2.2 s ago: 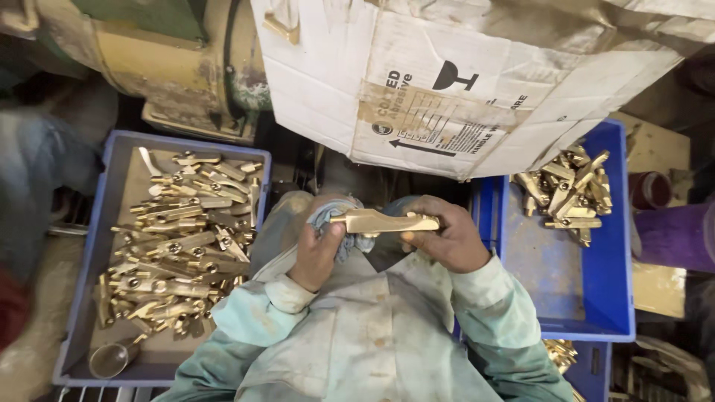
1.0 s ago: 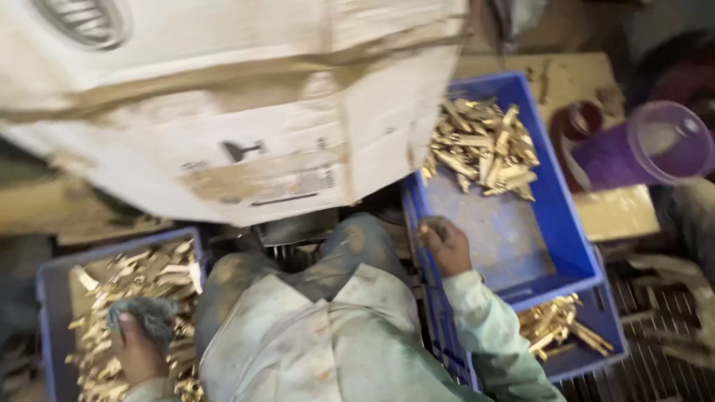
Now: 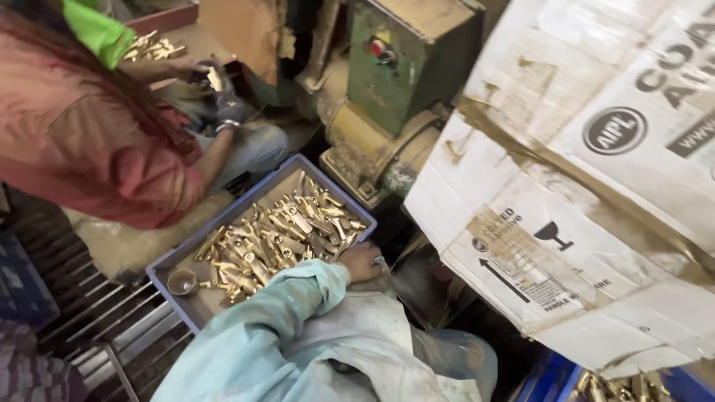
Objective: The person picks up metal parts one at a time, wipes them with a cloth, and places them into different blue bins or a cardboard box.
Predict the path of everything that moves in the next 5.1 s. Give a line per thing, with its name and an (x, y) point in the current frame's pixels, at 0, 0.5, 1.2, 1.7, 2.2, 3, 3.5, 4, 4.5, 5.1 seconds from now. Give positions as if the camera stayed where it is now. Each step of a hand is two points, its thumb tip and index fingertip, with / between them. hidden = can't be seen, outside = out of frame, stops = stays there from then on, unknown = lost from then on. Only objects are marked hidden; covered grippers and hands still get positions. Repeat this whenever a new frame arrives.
blue-grey cloth: (379, 262) (396, 267) (422, 292) (415, 283) (414, 279) (401, 273) (404, 273) (416, 284) (418, 276) (411, 275)
brass lever handle: hidden hidden (469, 302) (442, 289) (436, 276) (422, 268) (425, 268) (438, 279) (444, 279) (442, 303)
left hand: (380, 269)/(379, 258) (392, 280)/(398, 260) (432, 272)/(443, 273) (422, 257)/(431, 278) (417, 255)/(425, 271) (402, 251)/(411, 261) (405, 251)/(414, 263) (417, 257)/(427, 271) (422, 249)/(432, 265) (422, 267)/(432, 267)
right hand: (535, 286)/(545, 291) (521, 281)/(525, 276) (476, 328)/(471, 322) (447, 303)/(440, 311) (440, 284)/(434, 294) (427, 271)/(424, 278) (430, 273)/(427, 279) (441, 283)/(433, 292) (449, 293)/(449, 294) (474, 314)/(445, 328)

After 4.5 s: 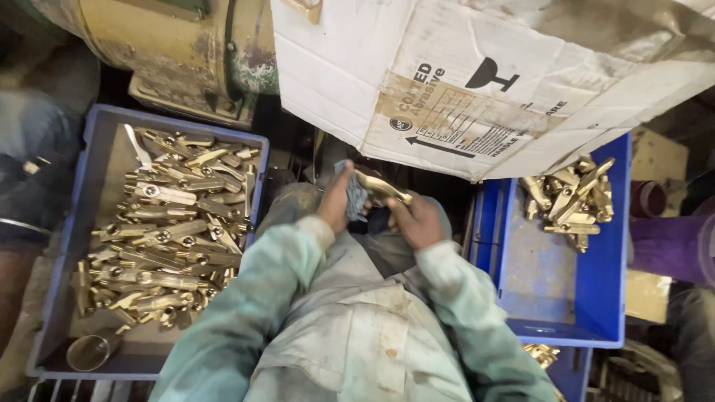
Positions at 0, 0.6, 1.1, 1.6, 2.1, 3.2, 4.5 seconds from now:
blue-grey cloth: (353, 194) (352, 215) (350, 196) (343, 193) (333, 191) (349, 194) (233, 212)
brass lever handle: (381, 188) (395, 227) (376, 189) (363, 182) (352, 177) (369, 184) (263, 190)
left hand: (346, 165)/(363, 176) (361, 202)/(371, 194) (344, 166)/(359, 181) (337, 168)/(351, 177) (325, 166)/(338, 174) (338, 165)/(355, 180) (222, 197)/(226, 189)
right hand: (392, 201)/(391, 201) (430, 222)/(406, 248) (382, 196)/(382, 205) (371, 186)/(369, 198) (358, 181)/(359, 192) (374, 187)/(372, 198) (487, 250)/(494, 246)

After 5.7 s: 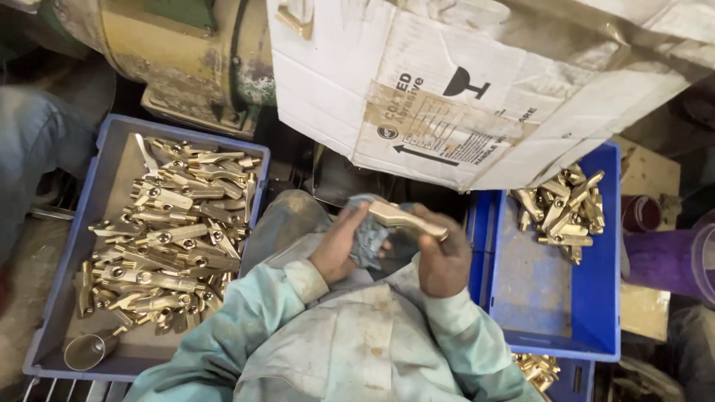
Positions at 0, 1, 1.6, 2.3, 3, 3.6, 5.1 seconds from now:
blue-grey cloth: (366, 232) (349, 197) (333, 195) (341, 196) (352, 198) (341, 213) (342, 191)
brass lever handle: (406, 220) (365, 187) (350, 182) (358, 183) (372, 188) (381, 214) (375, 206)
left hand: (365, 206)/(382, 206) (341, 172)/(355, 187) (323, 172)/(335, 178) (330, 171)/(342, 179) (342, 170)/(359, 184) (334, 194)/(351, 182) (346, 177)/(351, 176)
right hand: (426, 235)/(432, 214) (375, 195)/(373, 203) (358, 186)/(357, 195) (365, 188)/(365, 197) (377, 190)/(374, 204) (406, 239)/(408, 210) (398, 204)/(383, 215)

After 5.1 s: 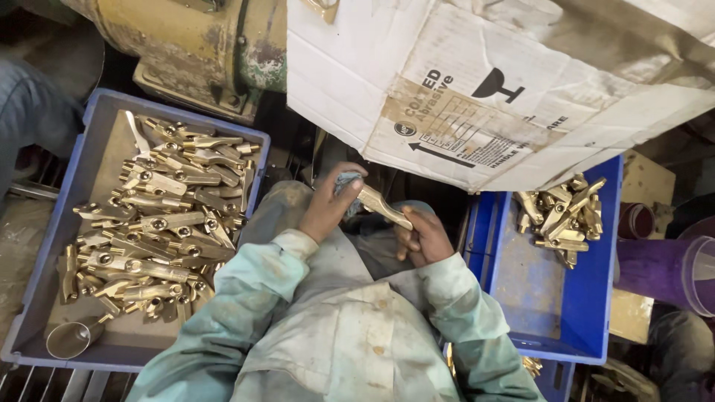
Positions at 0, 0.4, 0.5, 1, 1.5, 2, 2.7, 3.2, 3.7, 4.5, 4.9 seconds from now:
blue-grey cloth: (350, 190) (349, 198) (348, 198) (349, 193) (339, 188) (333, 185) (347, 189) (352, 191) (364, 216) (171, 230) (113, 246)
brass lever handle: (382, 207) (378, 195) (375, 192) (368, 177) (355, 170) (349, 168) (361, 172) (372, 179) (416, 205) (240, 197) (208, 193)
left hand: (356, 175)/(359, 174) (347, 167)/(359, 178) (345, 165)/(358, 180) (340, 163)/(355, 178) (331, 161)/(343, 173) (323, 163)/(337, 171) (337, 166)/(351, 176) (339, 161)/(358, 179) (364, 198)/(370, 186) (165, 215)/(165, 207) (109, 237)/(95, 233)
right hand: (405, 205)/(389, 216) (387, 207)/(386, 213) (382, 202)/(382, 211) (376, 188)/(373, 197) (364, 186)/(362, 188) (358, 180)/(358, 189) (369, 181)/(369, 190) (377, 187)/(374, 200) (422, 217)/(419, 199) (517, 202)/(516, 203) (511, 179)/(520, 183)

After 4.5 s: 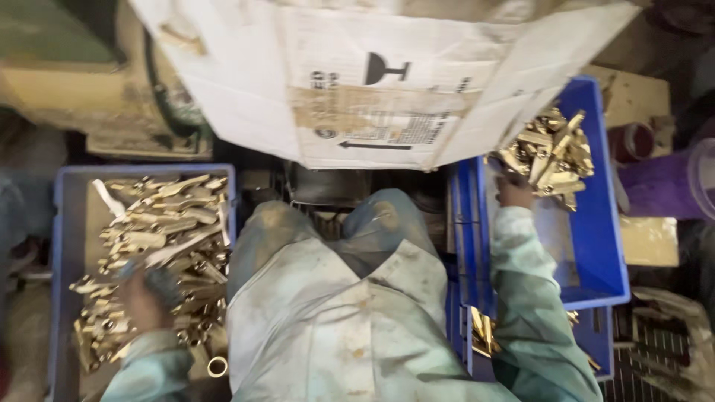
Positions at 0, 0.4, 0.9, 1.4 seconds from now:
blue-grey cloth: (154, 283) (101, 312) (222, 251) (324, 239)
brass lever handle: (182, 246) (146, 251) stops
left hand: (144, 270)/(144, 262) (94, 305)/(81, 304) (211, 238)/(220, 225) (329, 229)/(335, 221)
right hand: (500, 167)/(501, 169) (487, 146)/(499, 147) (486, 150)/(489, 151) (509, 206)/(504, 189)

